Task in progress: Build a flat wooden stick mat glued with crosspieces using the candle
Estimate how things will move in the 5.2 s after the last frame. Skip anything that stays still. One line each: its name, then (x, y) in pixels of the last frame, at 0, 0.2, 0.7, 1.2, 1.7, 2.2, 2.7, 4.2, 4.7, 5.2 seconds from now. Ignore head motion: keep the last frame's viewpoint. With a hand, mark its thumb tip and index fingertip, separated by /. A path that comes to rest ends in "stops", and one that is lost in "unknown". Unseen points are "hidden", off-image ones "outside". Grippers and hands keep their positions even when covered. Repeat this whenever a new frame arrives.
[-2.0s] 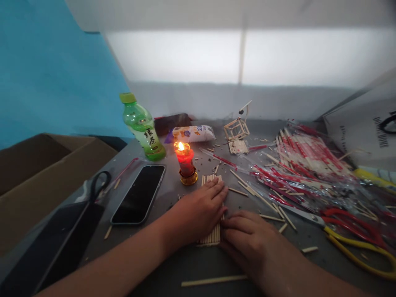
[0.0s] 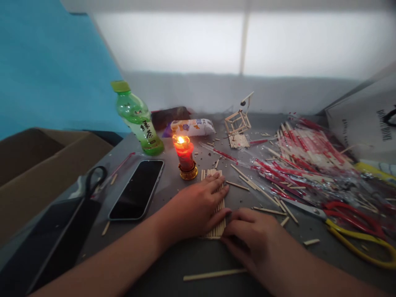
short wooden stick: (212, 238) (212, 238) (213, 238) (213, 238) (218, 241) (220, 248) (220, 249) (223, 255) (223, 253) (228, 203)
left hand: (229, 210)/(230, 190) (229, 211)/(229, 191) (231, 213)/(229, 189) (230, 212)/(229, 189) (229, 211)/(230, 188) (231, 211)/(231, 189) (230, 202)/(230, 187) (197, 238)/(211, 219) (198, 235)/(211, 216) (232, 208)/(231, 199)
right hand: (228, 234)/(221, 243) (228, 234)/(222, 245) (229, 234)/(225, 244) (228, 234)/(223, 244) (240, 242)/(234, 253) (238, 244)/(233, 255) (238, 241)/(236, 252) (244, 250)/(243, 258) (244, 248)/(243, 258) (245, 217)/(240, 219)

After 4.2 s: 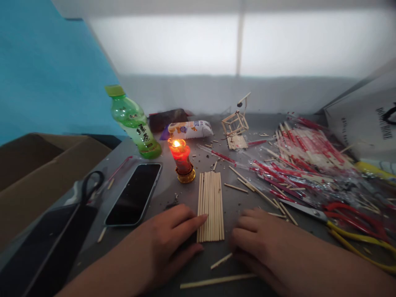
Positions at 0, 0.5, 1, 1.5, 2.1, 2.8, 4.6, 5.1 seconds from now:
short wooden stick: (222, 261) (221, 259) (225, 208) (222, 201) (225, 201) (238, 216) (222, 200) (233, 205)
left hand: (194, 243)/(209, 223) (195, 241)/(209, 220) (228, 213)/(228, 204) (223, 186)/(226, 176) (230, 215)/(225, 178) (241, 255)/(243, 188) (219, 219)/(214, 177) (231, 228)/(232, 180)
right hand: (243, 255)/(241, 264) (243, 253)/(241, 265) (242, 223)/(237, 225) (267, 186)/(261, 188) (277, 214)/(270, 213) (249, 245)/(241, 247) (314, 198)/(299, 192) outside

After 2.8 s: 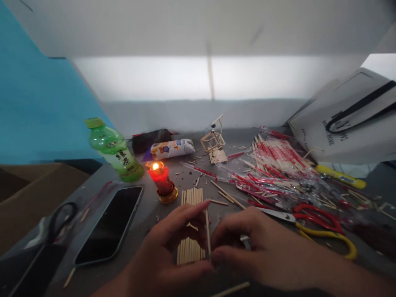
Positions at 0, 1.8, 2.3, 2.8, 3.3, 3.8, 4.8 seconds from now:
short wooden stick: (208, 231) (198, 217) (206, 221) (204, 221) (210, 229) (208, 231) (213, 230)
dark-tipped glue stick: hidden hidden hidden (199, 174) (154, 160) (158, 161) (159, 160)
left hand: (213, 270)/(210, 204) (197, 237)/(190, 196) (207, 244)/(203, 197) (208, 252)/(202, 196) (211, 274)/(214, 205) (202, 273)/(217, 204) (213, 254)/(218, 206)
right hand: (219, 258)/(213, 261) (283, 202)/(271, 199) outside (198, 165)/(203, 172) (159, 157)/(160, 158) (162, 156)/(165, 158) (163, 156)/(165, 158)

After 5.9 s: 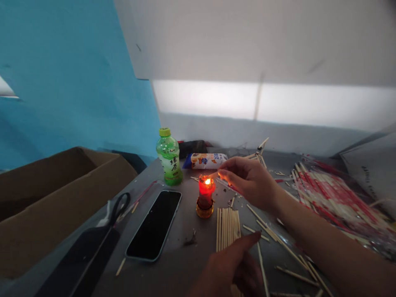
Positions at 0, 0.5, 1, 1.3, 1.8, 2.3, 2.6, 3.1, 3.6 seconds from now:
short wooden stick: (262, 268) (262, 269) (261, 263) (268, 276) (262, 270) (270, 283) (265, 274) (271, 272) (275, 278)
dark-tipped glue stick: (214, 175) (214, 175) (252, 182) (284, 250) (282, 249) (275, 256) (276, 268) (279, 264) (281, 265)
left hand: outside/(262, 240) (265, 279)/(264, 239) outside/(257, 229) outside/(262, 236) outside/(282, 293) outside outside outside/(284, 277) outside/(281, 265)
right hand: (220, 173)/(218, 176) (218, 173)/(218, 174) (262, 180)/(260, 182) (299, 253)/(293, 252) (300, 256)/(293, 249) (293, 264)/(285, 258) (294, 277)/(286, 280) (297, 272)/(287, 270) (296, 273)/(290, 268)

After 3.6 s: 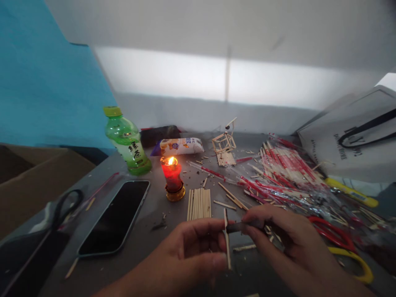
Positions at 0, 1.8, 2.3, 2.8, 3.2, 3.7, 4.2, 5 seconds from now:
short wooden stick: (227, 238) (219, 235) (218, 236) (208, 219) (215, 230) (204, 237) (202, 244) (197, 255)
dark-tipped glue stick: (237, 227) (233, 262) (242, 263) (252, 264) hidden hidden hidden hidden
left hand: (236, 260)/(235, 227) (225, 225)/(227, 245) (223, 222)/(223, 240) (212, 211)/(213, 223) (219, 216)/(216, 240) (202, 239)/(202, 263) (195, 253)/(201, 274) (176, 263)/(189, 270)
right hand: (248, 230)/(243, 228) (254, 274)/(243, 277) unknown

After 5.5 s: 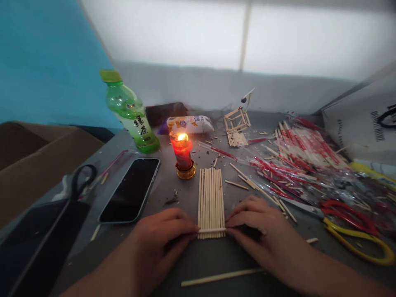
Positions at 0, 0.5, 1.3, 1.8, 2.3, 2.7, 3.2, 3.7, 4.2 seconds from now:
left hand: (188, 233)/(202, 243) (188, 233)/(202, 243) (192, 245)/(201, 249) (194, 242)/(196, 250) (195, 235)/(191, 253) (196, 236)/(193, 252) (198, 234)/(194, 253) (201, 255)/(215, 245) (202, 258)/(216, 247)
right hand: (232, 233)/(226, 236) (232, 232)/(225, 236) (233, 233)/(224, 240) (239, 246)/(226, 248) (243, 276)/(224, 244) (234, 248)/(224, 248) (231, 247)/(211, 244) (226, 254)/(218, 248) (237, 239)/(223, 241)

